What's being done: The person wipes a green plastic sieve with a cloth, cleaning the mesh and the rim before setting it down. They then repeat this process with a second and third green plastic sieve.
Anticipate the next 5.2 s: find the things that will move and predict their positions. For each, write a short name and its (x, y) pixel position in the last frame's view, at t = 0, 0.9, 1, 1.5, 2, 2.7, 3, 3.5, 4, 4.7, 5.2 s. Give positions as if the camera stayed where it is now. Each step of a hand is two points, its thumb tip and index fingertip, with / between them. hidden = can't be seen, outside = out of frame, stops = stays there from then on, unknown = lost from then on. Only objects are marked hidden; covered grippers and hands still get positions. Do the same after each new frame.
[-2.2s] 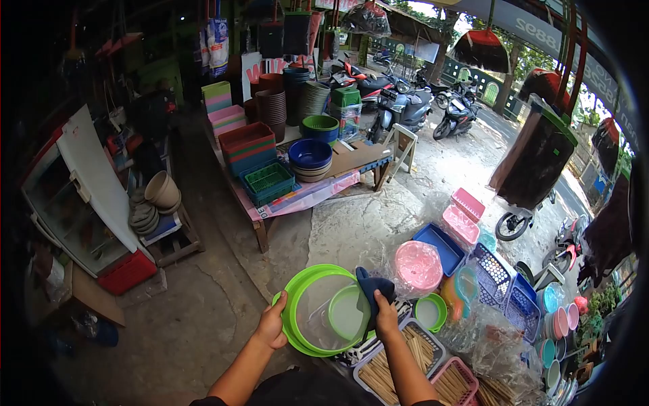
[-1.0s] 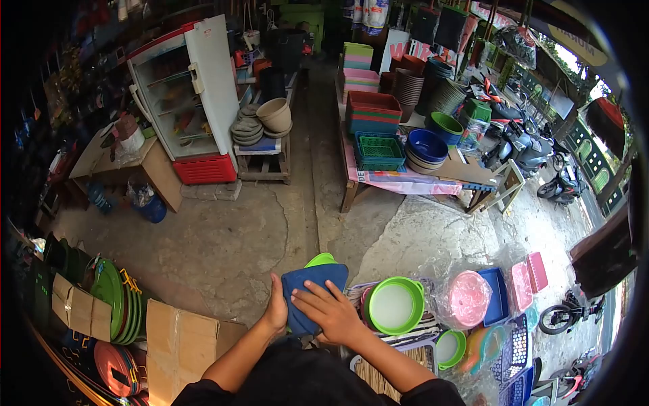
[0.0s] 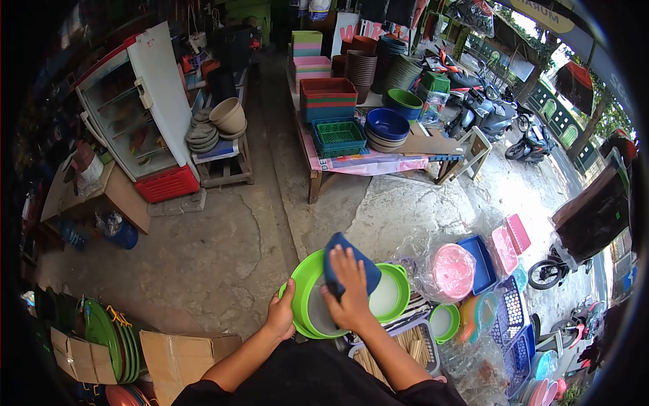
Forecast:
blue cloth: (350, 266) (338, 321) (347, 316) (357, 331) (405, 387) (460, 347) (460, 347) (457, 346) (459, 347) (392, 346) (397, 324)
green plastic sieve: (324, 296) (314, 273) (313, 273) (342, 291) (408, 343) (454, 324) (448, 322) (445, 321) stops
left hand: (289, 280)/(307, 279) (308, 282)/(308, 280) (322, 307)/(321, 298) (305, 297)/(303, 280) (377, 335)/(382, 320) (441, 325)/(445, 308) (436, 320)/(439, 307) (435, 319)/(435, 309) (439, 321)/(436, 310) (359, 313)/(360, 304) (359, 294)/(355, 280)
right hand: (323, 292)/(333, 255) (351, 310)/(353, 297) (358, 298)/(362, 290) (365, 311)/(375, 306) (420, 370)/(427, 369) (465, 337)/(469, 333) (460, 336)/(463, 331) (457, 336)/(460, 329) (456, 337)/(459, 330) (397, 333)/(403, 330) (403, 309)/(409, 306)

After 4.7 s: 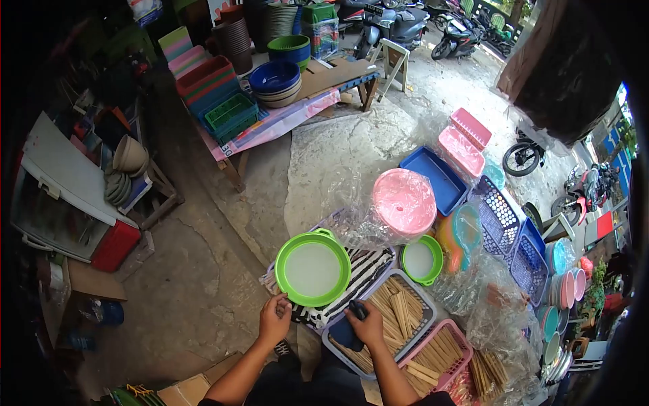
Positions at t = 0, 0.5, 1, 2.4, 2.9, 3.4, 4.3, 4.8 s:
blue cloth: (348, 329) (348, 299) (348, 299) (295, 294) (270, 295) (226, 371) outside (140, 390)
green plastic sieve: (312, 269) (313, 268) (313, 269) (318, 263) (294, 255) (227, 321) (157, 390) (156, 392)
left hand: (290, 306)/(286, 295) (285, 282)/(274, 269) (284, 280)/(274, 272) (287, 291)/(279, 272) (283, 291)/(269, 267) (214, 345)/(203, 338) outside outside
right hand: (346, 313)/(356, 303) (344, 279)/(354, 272) (344, 278)/(357, 274) (274, 267)/(291, 267) (252, 268)/(268, 264) (230, 376)/(222, 362) outside outside/(141, 398)

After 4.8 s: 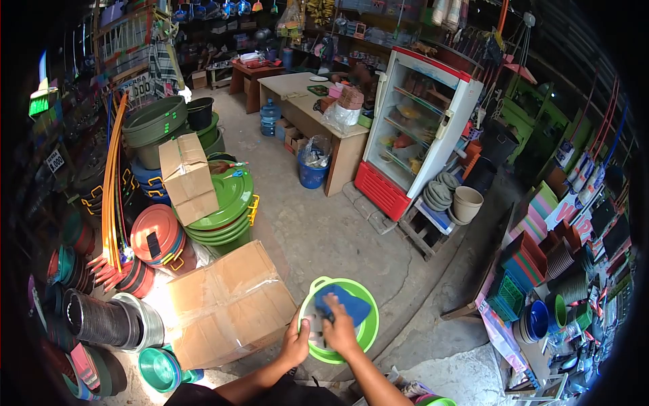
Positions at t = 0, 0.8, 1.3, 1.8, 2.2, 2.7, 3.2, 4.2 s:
blue cloth: (343, 304) (311, 289) (336, 287) (293, 331) (341, 302) (300, 325) (347, 288) (339, 316)
green plastic sieve: (339, 320) (316, 299) (303, 304) (309, 305) (308, 311) (300, 288) (305, 307) (306, 315)
left hand: (306, 322)/(303, 306) (283, 301)/(281, 287) (276, 294)/(280, 283) (281, 299)/(281, 286) (279, 321)/(278, 298) (272, 306)/(264, 278) (272, 318)/(272, 290) (275, 315)/(274, 295)
right hand: (324, 321)/(326, 298) (294, 307)/(291, 285) (333, 311)/(327, 294) (289, 333)/(297, 339) (371, 294)/(350, 288) (296, 360)/(290, 328) (348, 300)/(356, 282) (336, 332)/(353, 309)

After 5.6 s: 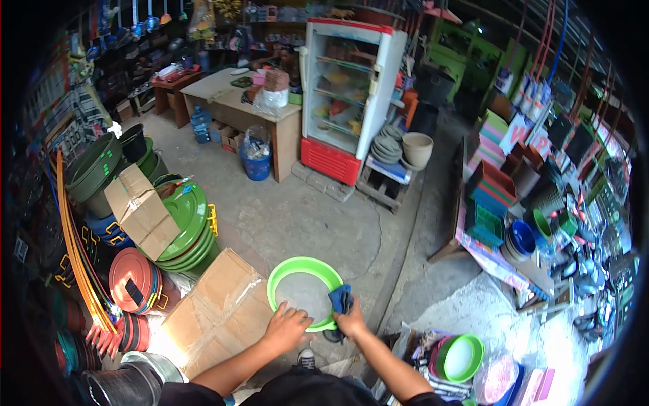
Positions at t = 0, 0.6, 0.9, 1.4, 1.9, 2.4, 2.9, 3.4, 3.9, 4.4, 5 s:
blue cloth: (341, 300) (402, 334) (451, 364) (483, 355) (485, 354) (454, 361) (499, 370) (499, 353) (497, 350) (466, 391) outside
green plastic sieve: (305, 294) (383, 290) (424, 321) (456, 369) (458, 362) (474, 337) (478, 355) (464, 365) (474, 353) (473, 345) (455, 388)
left hand: (315, 333)/(312, 320) (375, 330)/(378, 327) (421, 336)/(412, 334) (455, 351)/(449, 363) (458, 350)/(450, 364) (471, 320)/(473, 324) (458, 330)/(475, 341) (460, 340)/(462, 348) (467, 329)/(469, 334) (469, 327)/(469, 331) (430, 391)/(437, 394)
right hand: (332, 314)/(348, 297) (388, 353)/(402, 327) (453, 368)/(452, 358) (469, 370)/(483, 350) (473, 362)/(485, 348) (428, 383)/(449, 361) (493, 378)/(501, 363) (484, 366)/(498, 346) (476, 365)/(500, 345) (466, 396)/(470, 392) outside

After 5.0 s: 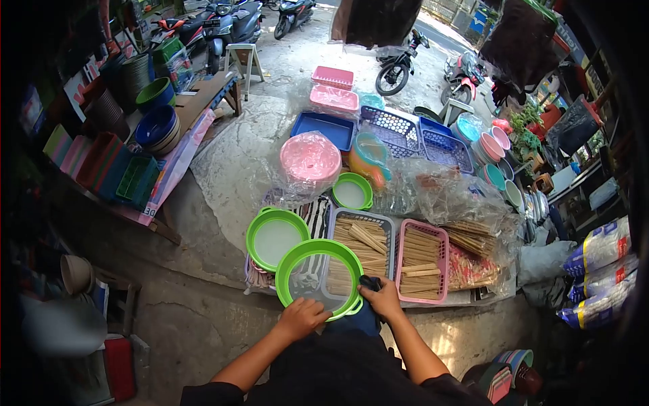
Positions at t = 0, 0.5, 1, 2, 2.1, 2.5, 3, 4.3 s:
blue cloth: (362, 310) (400, 272) (391, 208) (379, 208) (380, 208) (380, 209) (380, 209) (315, 258)
green plastic sieve: (319, 280) (371, 237) (365, 187) (353, 190) stops
left hand: (324, 322)/(328, 315) (348, 263)/(336, 249) (354, 205)/(340, 190) (344, 206)/(335, 194) (343, 206)/(334, 193) (342, 206)/(333, 192) (344, 204)/(333, 192) (258, 261)/(243, 252)
right hand: (358, 288)/(361, 280) (400, 251)/(402, 248) (385, 194)/(386, 191) (372, 198)/(374, 190) (374, 200)/(374, 191) (373, 200)/(373, 192) (373, 199)/(374, 192) (306, 243)/(311, 235)

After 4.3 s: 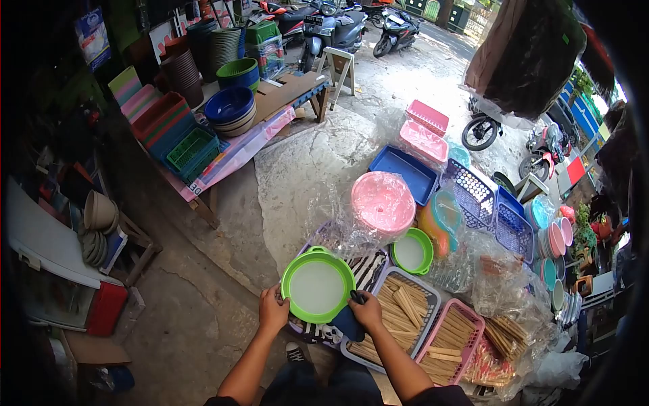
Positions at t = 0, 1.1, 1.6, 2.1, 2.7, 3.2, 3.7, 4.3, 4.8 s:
blue cloth: (350, 320) (344, 317) (342, 316) (354, 298) (292, 305) (184, 377) (221, 394) outside outside
green plastic sieve: (317, 287) (316, 289) (317, 291) (317, 287) (249, 306) (197, 345) (203, 402) outside outside
left hand: (288, 301)/(275, 284) (287, 301)/(279, 296) (287, 304)/(279, 299) (291, 301)/(282, 294) (231, 333)/(224, 329) (195, 376)/(187, 373) outside outside outside
right hand: (347, 301)/(356, 293) (345, 301)/(355, 298) (344, 303)/(354, 300) (347, 286)/(359, 270) (288, 297)/(293, 284) (190, 390)/(188, 377) (247, 401)/(230, 401) outside outside

